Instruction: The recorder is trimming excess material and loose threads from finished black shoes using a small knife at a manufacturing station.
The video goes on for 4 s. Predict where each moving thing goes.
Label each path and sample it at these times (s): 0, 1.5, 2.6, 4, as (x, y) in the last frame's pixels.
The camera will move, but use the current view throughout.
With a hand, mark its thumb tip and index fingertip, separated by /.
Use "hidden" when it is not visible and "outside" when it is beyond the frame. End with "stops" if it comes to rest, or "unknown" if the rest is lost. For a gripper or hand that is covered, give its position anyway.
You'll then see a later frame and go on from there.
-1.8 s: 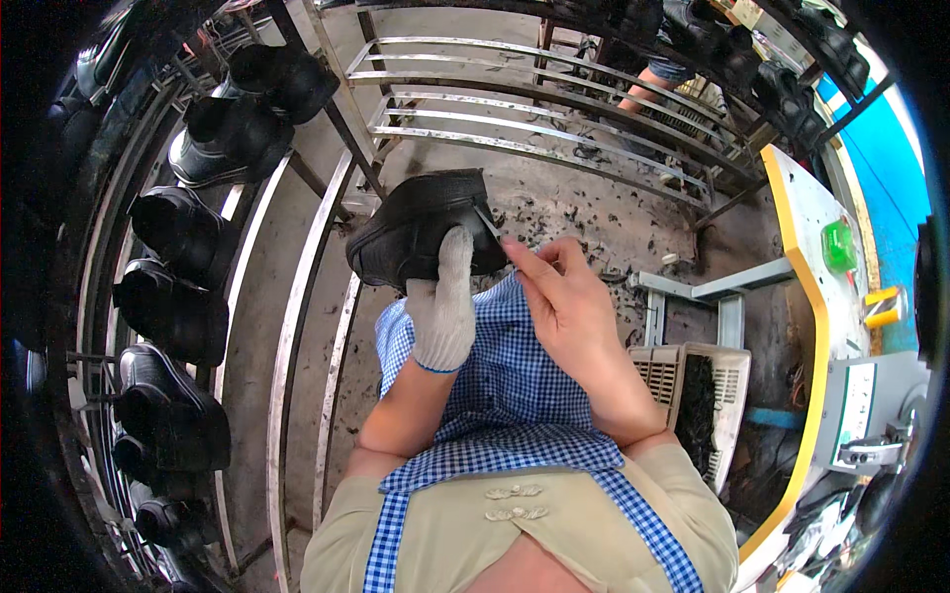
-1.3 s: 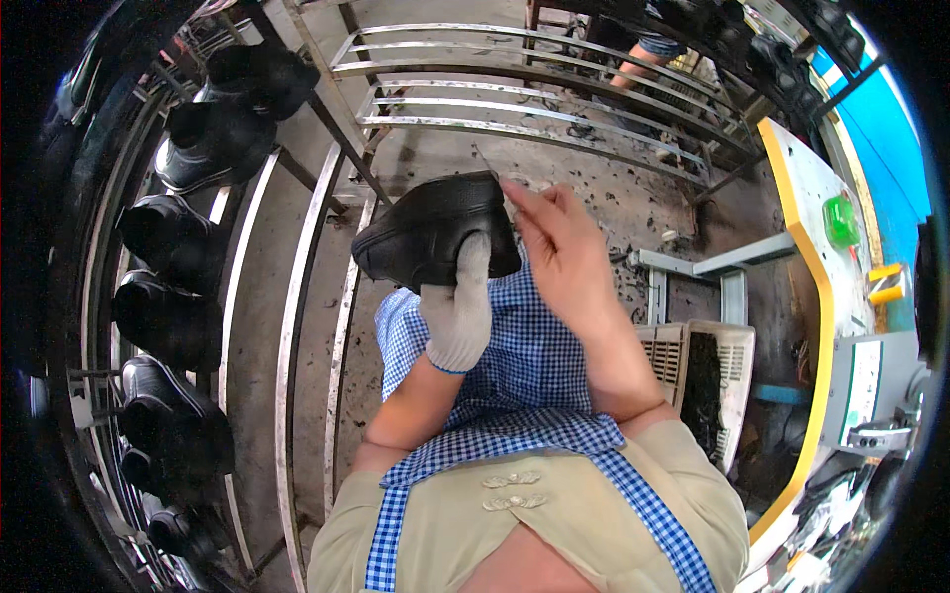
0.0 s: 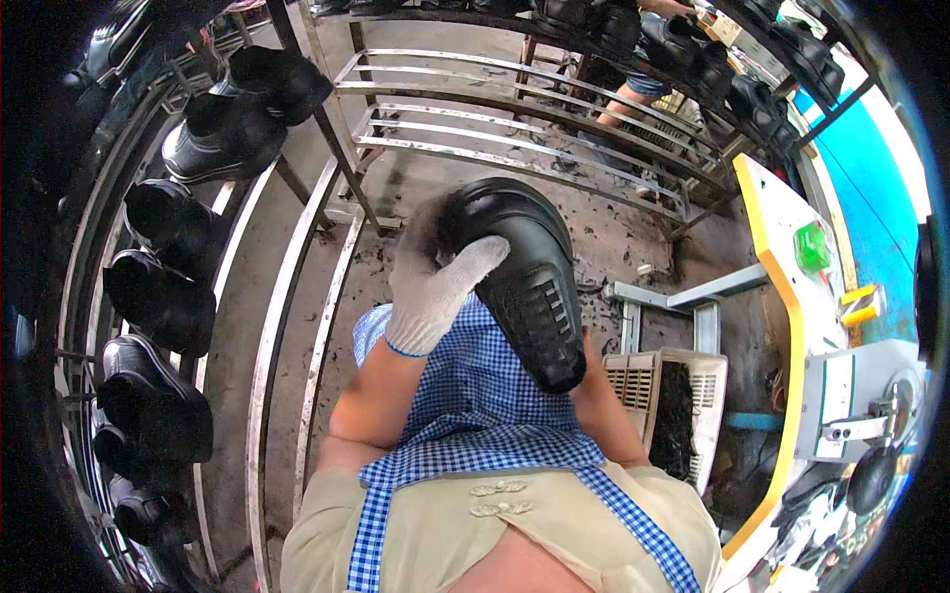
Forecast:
black shoe: (522, 279) (461, 264) (465, 262) hidden
left hand: (501, 244)/(470, 193) (375, 183)/(417, 181) (395, 306)/(398, 290) unknown
right hand: (573, 317)/(536, 314) (502, 358)/(534, 288) (530, 274)/(534, 204) outside

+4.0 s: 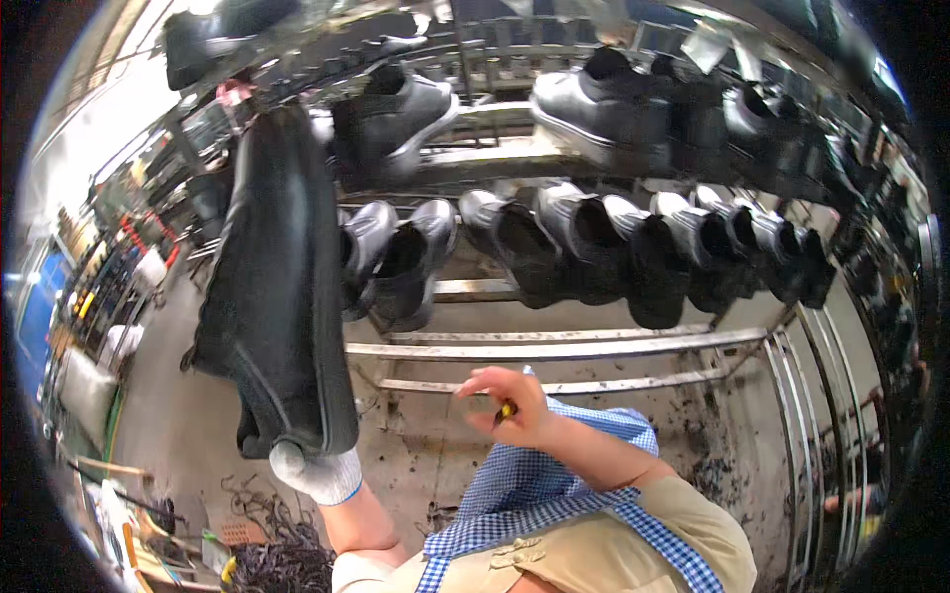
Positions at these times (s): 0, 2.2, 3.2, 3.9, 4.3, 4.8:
black shoe: hidden hidden (767, 427) (748, 410) (732, 403) (765, 417)
small trimming knife: (512, 400) hidden hidden hidden hidden (794, 432)
right hand: (469, 421)/(468, 379) (676, 438)/(667, 435) (754, 451)/(790, 400) (765, 429)/(776, 408) (755, 418)/(759, 409) (772, 434)/(792, 415)

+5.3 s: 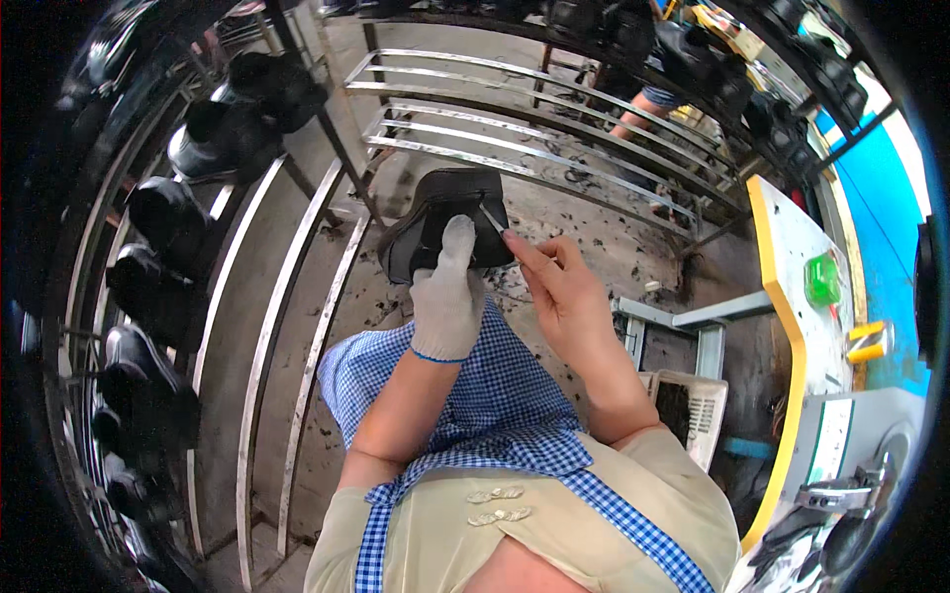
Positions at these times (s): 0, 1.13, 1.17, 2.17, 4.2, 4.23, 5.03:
black shoe: (442, 219) (451, 231) (451, 234) (505, 236) (477, 368) stops
small trimming knife: (502, 230) (518, 213) (521, 202) hidden (552, 308) (552, 308) (537, 303)
left hand: (480, 263)/(463, 241) (494, 239)/(488, 233) (498, 244)/(485, 231) (516, 363)/(515, 349) (494, 338)/(480, 279) stops
right hand: (528, 277)/(507, 240) (533, 255)/(522, 218) (535, 248)/(525, 211) (564, 309)/(541, 279) (599, 324)/(560, 311) (601, 324)/(560, 310) (585, 317)/(548, 300)

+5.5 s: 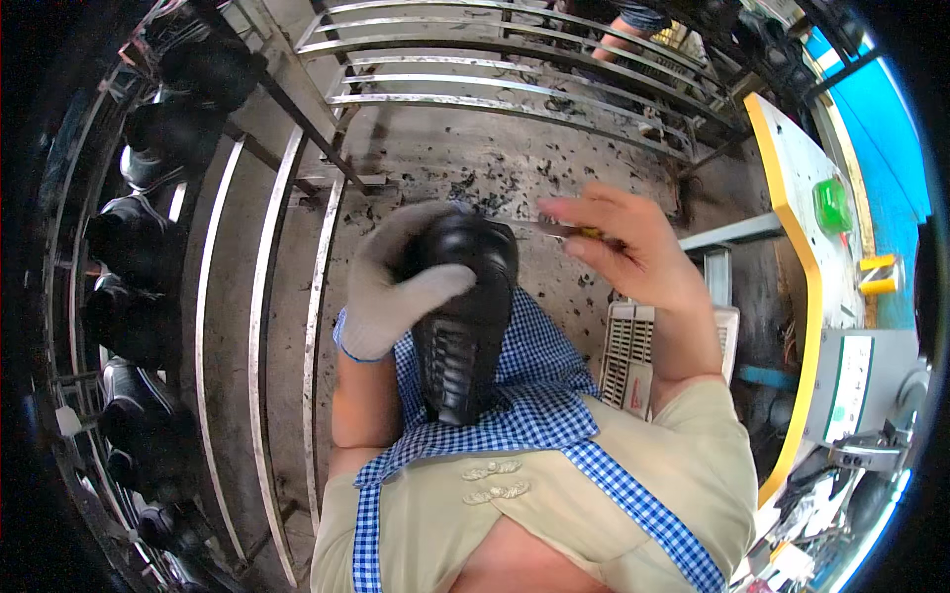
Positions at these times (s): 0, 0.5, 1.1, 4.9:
black shoe: (465, 316) (446, 240) (491, 191) hidden
small trimming knife: (561, 230) (592, 211) (618, 196) (339, 330)
left hand: (460, 268)/(440, 208) (318, 198)/(347, 168) (339, 202)/(374, 189) unknown
right hand: (568, 257)/(546, 208) (540, 310)/(549, 228) (588, 220)/(586, 220) (330, 341)/(326, 333)

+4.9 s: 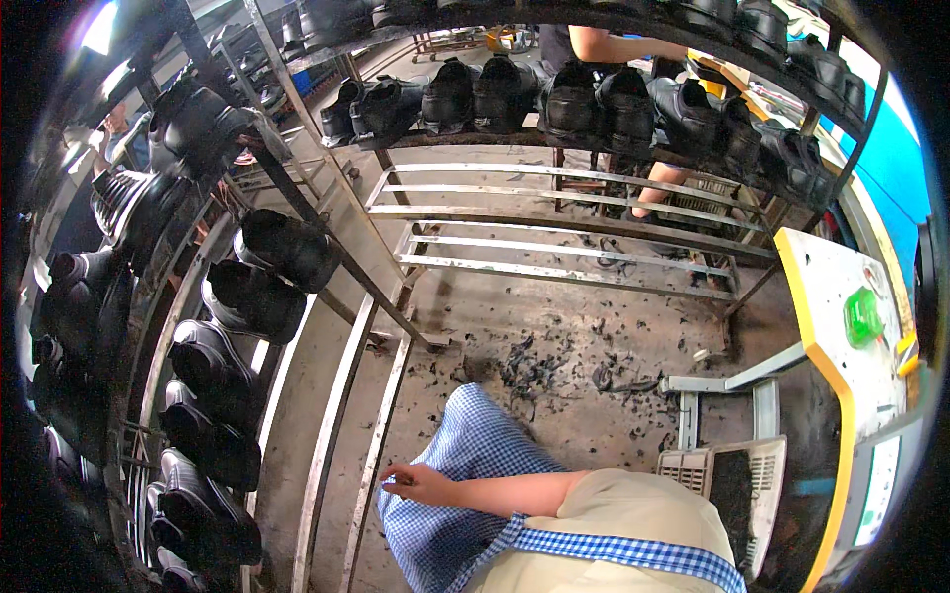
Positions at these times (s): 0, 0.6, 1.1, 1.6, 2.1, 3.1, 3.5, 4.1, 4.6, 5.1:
black shoe: hidden hidden hidden (393, 543) (386, 457) (414, 443) (422, 435) (411, 426) (408, 428) (422, 431)
small trimming knife: (395, 480) (397, 480) (405, 472) (406, 447) (407, 406) (456, 421) (487, 414) (470, 424) (467, 426) (473, 398)
right hand: (386, 489)/(382, 480) (385, 487)/(383, 484) (395, 479)/(395, 491) (469, 549)/(431, 490) (411, 470)/(374, 398) (440, 425)/(422, 416) (464, 415)/(458, 410) (509, 453)/(479, 434) (501, 457)/(474, 434) (500, 436)/(478, 409)

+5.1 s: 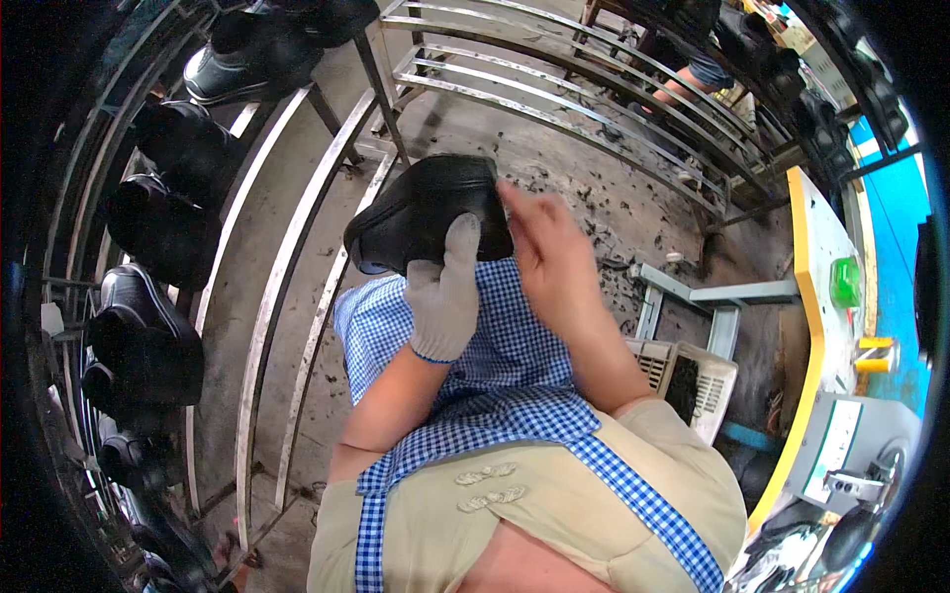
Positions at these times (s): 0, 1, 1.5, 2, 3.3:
black shoe: (427, 213) (481, 207) (419, 303) (441, 342) (437, 350)
small trimming knife: (497, 181) (526, 208) (538, 220) (508, 256) (520, 272)
left hand: (464, 223)/(470, 219) (485, 323)/(489, 274) (430, 261)/(401, 198) (479, 312)/(451, 233) (462, 314)/(431, 250)
right hand: (517, 233)/(502, 194) (556, 274)/(505, 261) (517, 244)/(508, 235) (523, 273)/(502, 248) (580, 296)/(533, 279)

